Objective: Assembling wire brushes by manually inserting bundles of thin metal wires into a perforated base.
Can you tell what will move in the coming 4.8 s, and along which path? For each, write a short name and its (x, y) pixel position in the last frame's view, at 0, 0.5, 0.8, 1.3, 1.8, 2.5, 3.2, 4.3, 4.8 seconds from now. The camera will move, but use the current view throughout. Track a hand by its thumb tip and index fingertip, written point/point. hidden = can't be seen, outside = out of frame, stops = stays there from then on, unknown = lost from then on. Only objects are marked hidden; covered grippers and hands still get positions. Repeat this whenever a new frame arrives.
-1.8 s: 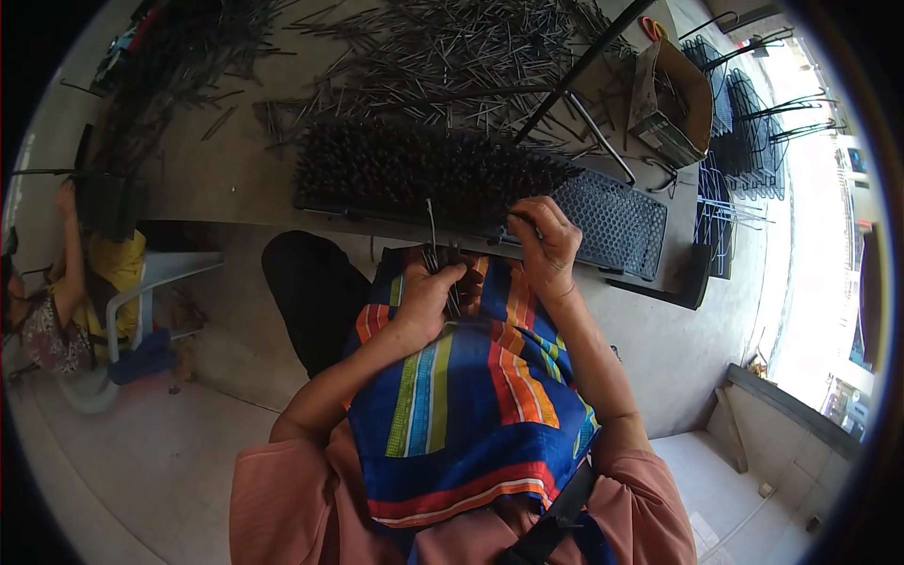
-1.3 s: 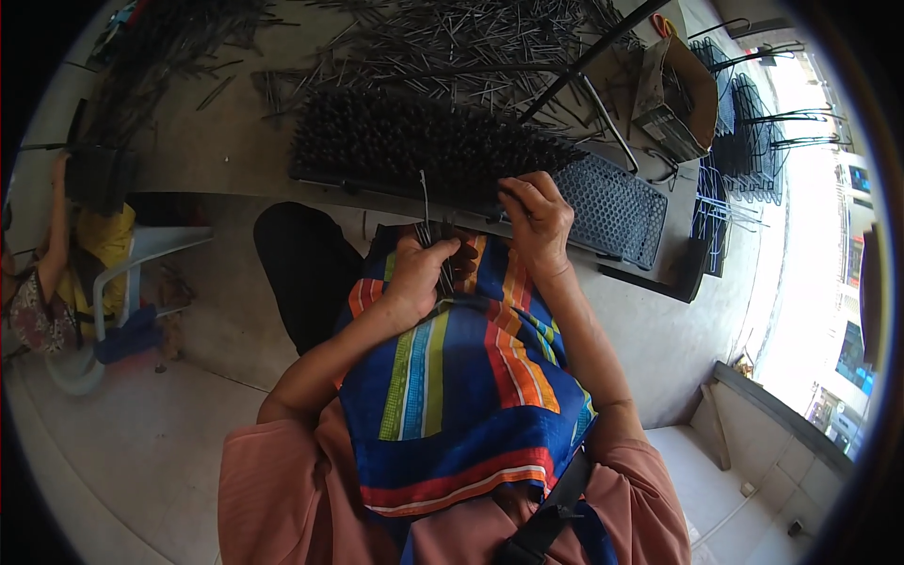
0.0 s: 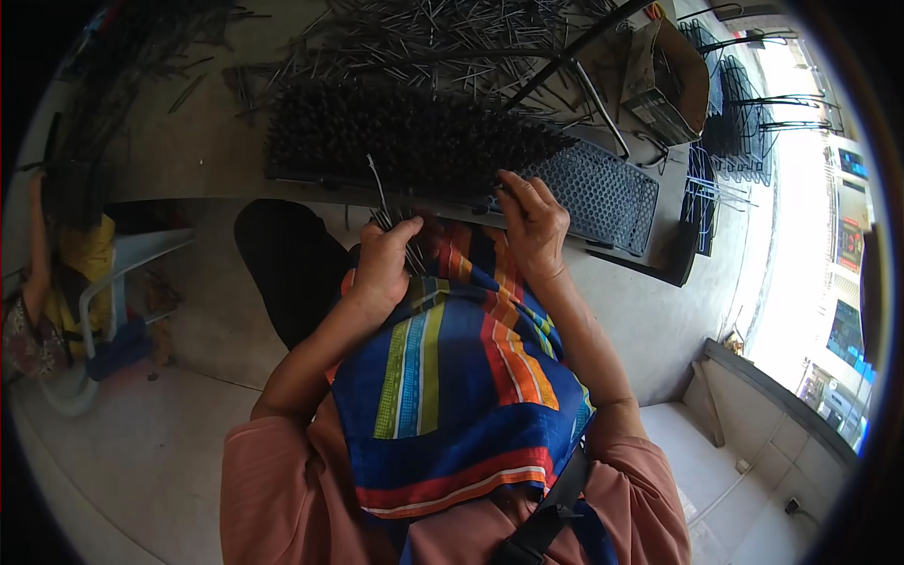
black perforated base with hooked rod: (463, 158) (463, 158) (463, 158) (467, 168) (413, 154) (430, 152) stops
small bundle of thin metal wires: (397, 236) (376, 231) (353, 219) (344, 213) (284, 216) (423, 225) (432, 220) (462, 224) (483, 216)
left hand: (419, 220)/(426, 213) (402, 215)/(410, 210) (375, 201)/(379, 195) (357, 196)/(363, 188) (284, 193)/(287, 186) (444, 232)/(454, 222) (455, 235)/(460, 216) (479, 228)/(481, 221) (505, 224)/(510, 221)
right hand: (505, 194)/(504, 180) (492, 192)/(485, 170) (500, 205)/(498, 171) (631, 212)/(640, 221) (582, 197)/(599, 207) (519, 211)/(560, 165) (439, 189)/(442, 179) (518, 209)/(517, 201) (525, 196)/(522, 194)

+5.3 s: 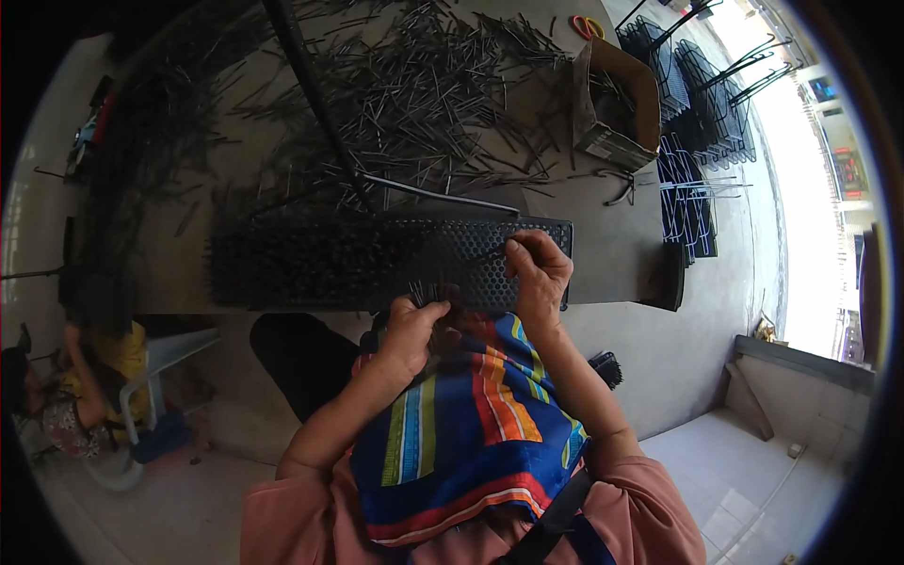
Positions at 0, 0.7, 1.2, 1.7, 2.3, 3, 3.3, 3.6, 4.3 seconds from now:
small bundle of thin metal wires: (429, 304) (437, 295) (441, 289) (444, 292) (440, 294) (449, 284) stops
left hand: (446, 304)/(451, 295) (454, 285)/(459, 282) (459, 279)/(467, 275) (463, 284)/(470, 277) (457, 279)/(460, 274) (472, 274)/(477, 271) (477, 273)/(480, 268) (465, 268)/(470, 267) (469, 266)/(473, 266)
right hand: (506, 246)/(504, 244) (467, 226)/(471, 217) (466, 263)/(469, 253) (493, 218)/(499, 214) (477, 229)/(479, 221) (483, 243)/(483, 247) (481, 255)/(481, 256) (499, 236)/(499, 236) (492, 226)/(497, 217)

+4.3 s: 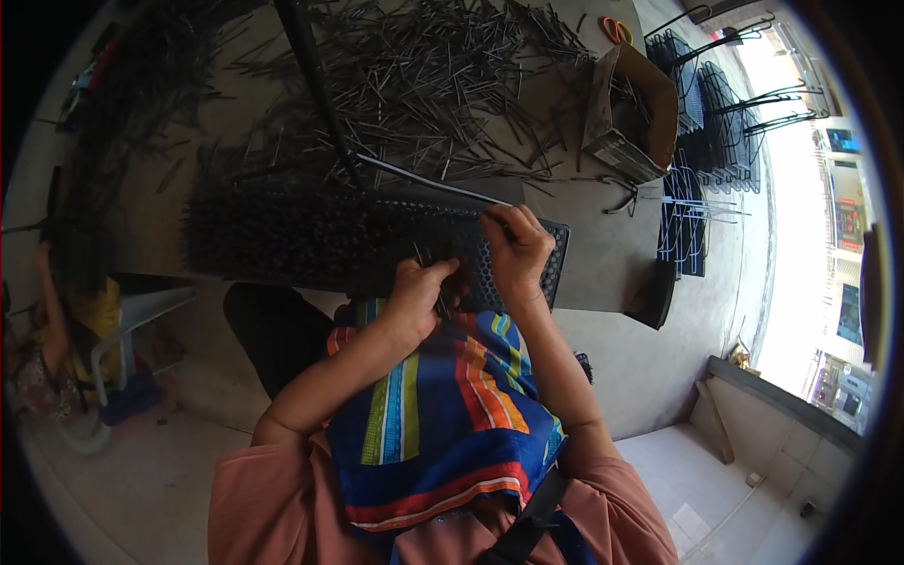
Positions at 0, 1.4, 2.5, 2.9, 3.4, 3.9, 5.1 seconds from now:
small bundle of thin metal wires: (434, 275) (440, 283) (430, 276) (452, 279) (457, 269) (454, 276) (470, 274)
left hand: (456, 258)/(460, 259) (459, 269)/(463, 266) (450, 262)/(453, 258) (477, 268)/(479, 266) (479, 265)/(486, 268) (467, 268)/(475, 267) (477, 273)/(486, 264)
right hand: (486, 220)/(492, 211) (515, 231)/(522, 226) (490, 233)/(496, 232) (480, 255)/(483, 256) (492, 249)/(495, 253) (531, 226)/(537, 222) (545, 229)/(551, 228)

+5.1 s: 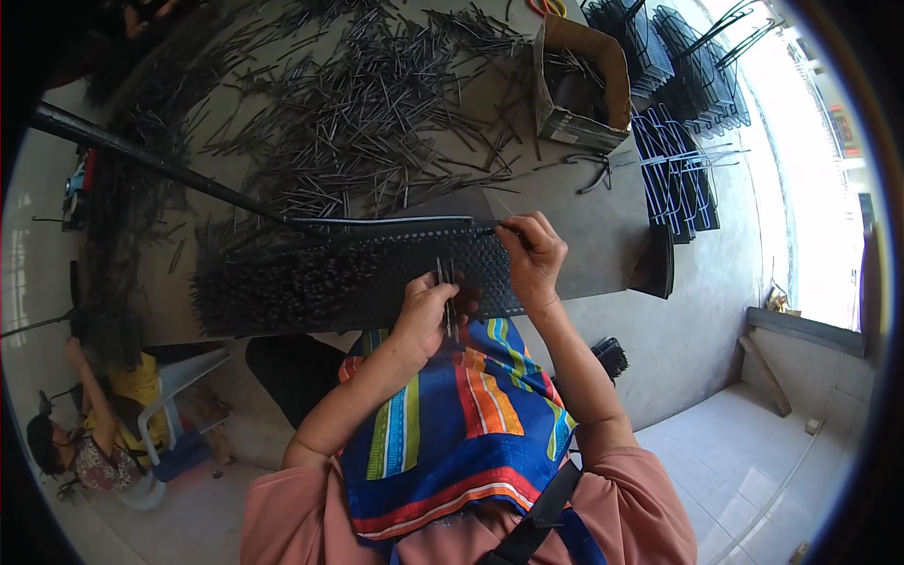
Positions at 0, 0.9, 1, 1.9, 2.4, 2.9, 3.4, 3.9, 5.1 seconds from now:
small bundle of thin metal wires: (446, 290) (452, 289) (453, 290) (459, 289) (457, 283) (476, 275) (481, 274) (473, 267) (479, 281)
left hand: (453, 288)/(461, 277) (462, 280)/(470, 274) (462, 280)/(470, 274) (467, 287)/(477, 279) (465, 284)/(475, 278) (482, 281)/(490, 276) (484, 286)/(495, 283) (476, 282)/(482, 284) (480, 294)/(493, 284)
right hand: (503, 229)/(508, 227) (495, 226)/(498, 217) (492, 229)/(495, 220) (515, 233)/(519, 225) (503, 235)/(506, 227) (504, 252)/(508, 248) (494, 271)/(497, 275) (499, 266)/(502, 277) (526, 235)/(532, 230)

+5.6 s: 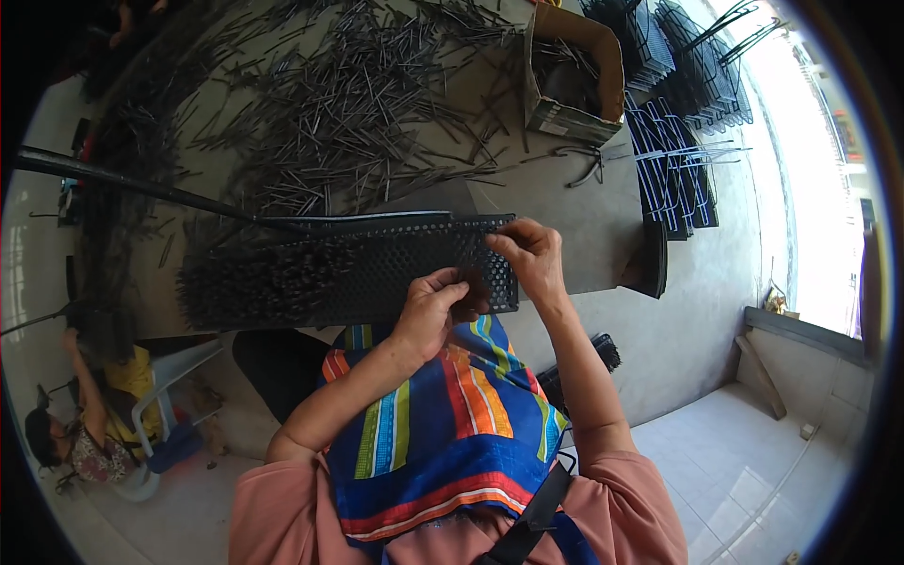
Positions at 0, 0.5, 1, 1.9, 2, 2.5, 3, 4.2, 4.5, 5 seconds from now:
left hand: (465, 285)/(477, 279) (453, 281)/(462, 276) (451, 282)/(462, 274) (455, 285)/(463, 276) (455, 285)/(463, 276) (453, 283)/(462, 274) (449, 289)/(456, 279) (313, 137)/(287, 84) (320, 142)/(309, 99) (316, 148)/(321, 110)
right hand: (498, 238)/(503, 237) (533, 227)/(532, 227) (520, 237)/(525, 232) (521, 237)/(523, 231) (518, 240)/(520, 234) (511, 235)/(516, 219) (505, 244)/(515, 227) (536, 228)/(540, 215) stops

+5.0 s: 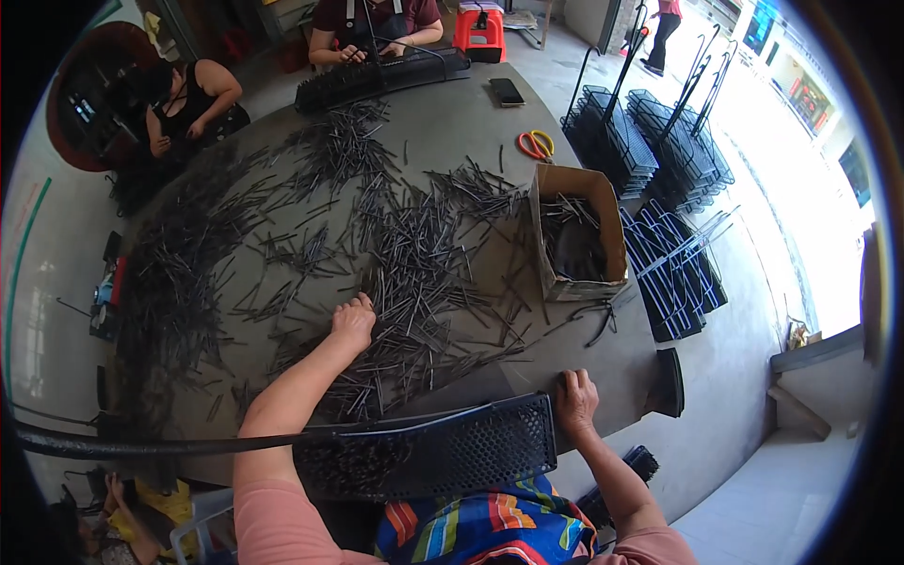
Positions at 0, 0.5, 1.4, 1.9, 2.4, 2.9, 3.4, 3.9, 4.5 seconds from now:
large bundle of thin metal wires: hidden hidden (380, 314) (367, 293) (349, 291) (340, 283) (376, 296) (373, 313) (378, 364)
left hand: (357, 332)/(359, 295) (364, 340)/(364, 305) (365, 338)/(358, 323) (378, 318)/(383, 307) (359, 293)/(352, 283) (374, 295)/(361, 276) (398, 319)/(385, 295) (389, 309)/(383, 304) (387, 369)/(385, 360)
right hand: (562, 387)/(566, 377) (562, 389)/(566, 378) (563, 391)/(567, 378) (533, 363)/(539, 342) (365, 350)/(375, 304) (393, 271)/(366, 280) (388, 295)/(364, 294) (409, 294)/(380, 300) (455, 285)/(446, 292)

